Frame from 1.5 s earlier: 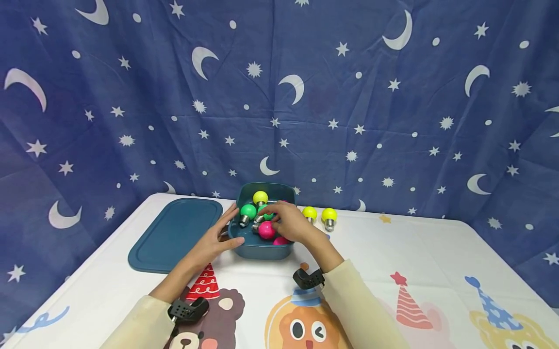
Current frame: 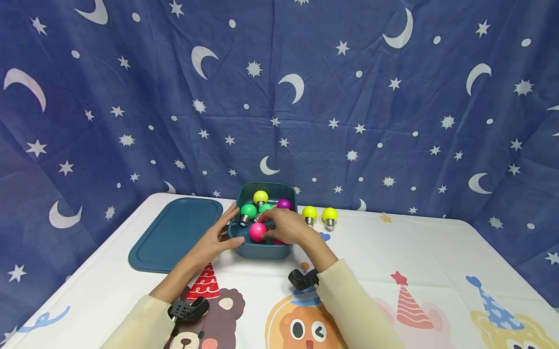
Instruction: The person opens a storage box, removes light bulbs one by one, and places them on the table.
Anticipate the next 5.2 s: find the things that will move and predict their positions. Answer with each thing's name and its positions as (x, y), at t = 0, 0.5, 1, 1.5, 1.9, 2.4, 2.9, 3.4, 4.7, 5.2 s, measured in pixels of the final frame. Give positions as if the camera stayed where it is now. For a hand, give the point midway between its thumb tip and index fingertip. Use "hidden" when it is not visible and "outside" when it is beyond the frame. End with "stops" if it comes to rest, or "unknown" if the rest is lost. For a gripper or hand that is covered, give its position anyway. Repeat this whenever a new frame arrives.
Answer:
pink light bulb: (259, 232) (256, 230) (257, 227) (259, 227) (257, 229) (260, 225) (303, 201) (362, 205) (362, 218) (358, 219)
right hand: (259, 229) (257, 228) (257, 225) (261, 222) (257, 226) (257, 224) (298, 199) (358, 202) (361, 213) (356, 214)

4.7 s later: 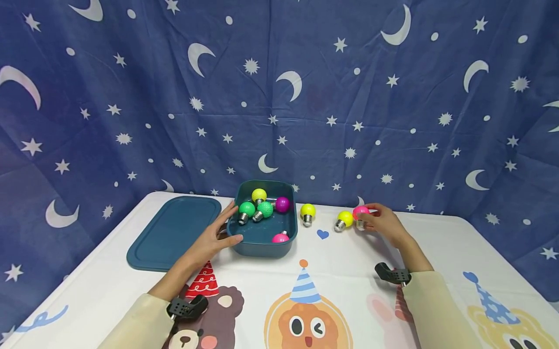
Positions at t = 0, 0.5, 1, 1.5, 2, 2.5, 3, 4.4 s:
pink light bulb: (361, 215) (357, 216) (349, 217) (345, 217) (345, 218) (344, 218) (346, 218) (352, 220)
yellow light bulb: (344, 220) (339, 218) (332, 217) (328, 215) stops
right hand: (359, 210) (355, 211) (347, 213) (343, 213) (343, 213) (343, 213) (344, 213) (341, 217)

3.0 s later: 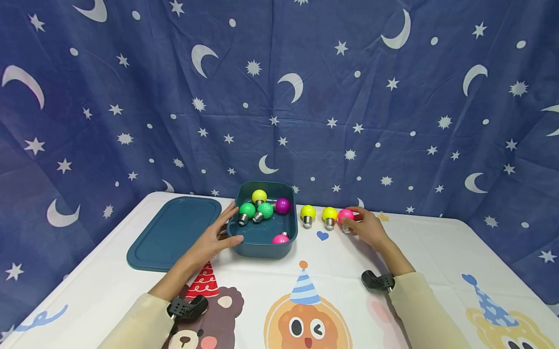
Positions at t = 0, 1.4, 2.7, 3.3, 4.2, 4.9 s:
right hand: (344, 214) (341, 218) (340, 218) (343, 218) (338, 214) (326, 217)

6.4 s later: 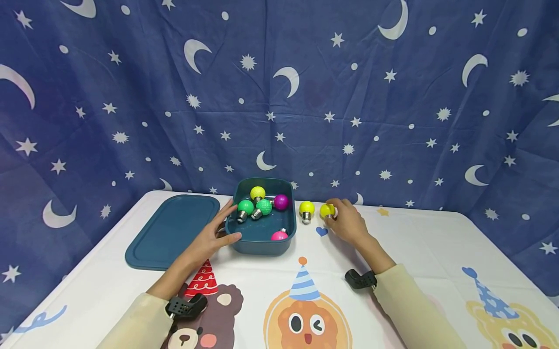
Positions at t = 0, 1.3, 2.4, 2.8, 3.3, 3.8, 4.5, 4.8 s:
right hand: (327, 211) (328, 210) (336, 206) (339, 207) (338, 203) stops

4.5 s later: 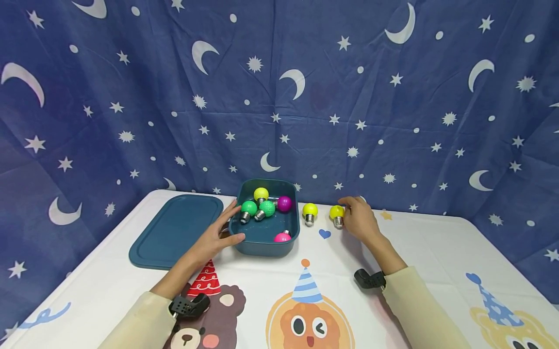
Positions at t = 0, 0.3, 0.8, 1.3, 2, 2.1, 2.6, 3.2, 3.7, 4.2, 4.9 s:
pink light bulb: (282, 238) (282, 238) (282, 238) (282, 238) (282, 238) (282, 238) (282, 238) (282, 238) (282, 238) (282, 238) (266, 233)
right hand: (344, 205) (344, 204) (354, 194) (352, 212) (351, 216) (351, 216) (352, 216) (355, 215) (357, 207) (291, 205) (263, 229)

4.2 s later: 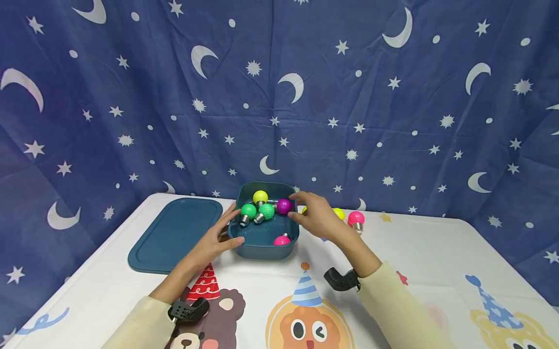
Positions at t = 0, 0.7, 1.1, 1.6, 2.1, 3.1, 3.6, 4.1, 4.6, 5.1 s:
pink light bulb: (282, 240) (265, 235) (261, 229) (260, 225) (287, 207) (349, 204) (373, 207) (375, 218) stops
right hand: (290, 208) (263, 232) (258, 228) (258, 225) (286, 207) (347, 204) (370, 205) (374, 215) stops

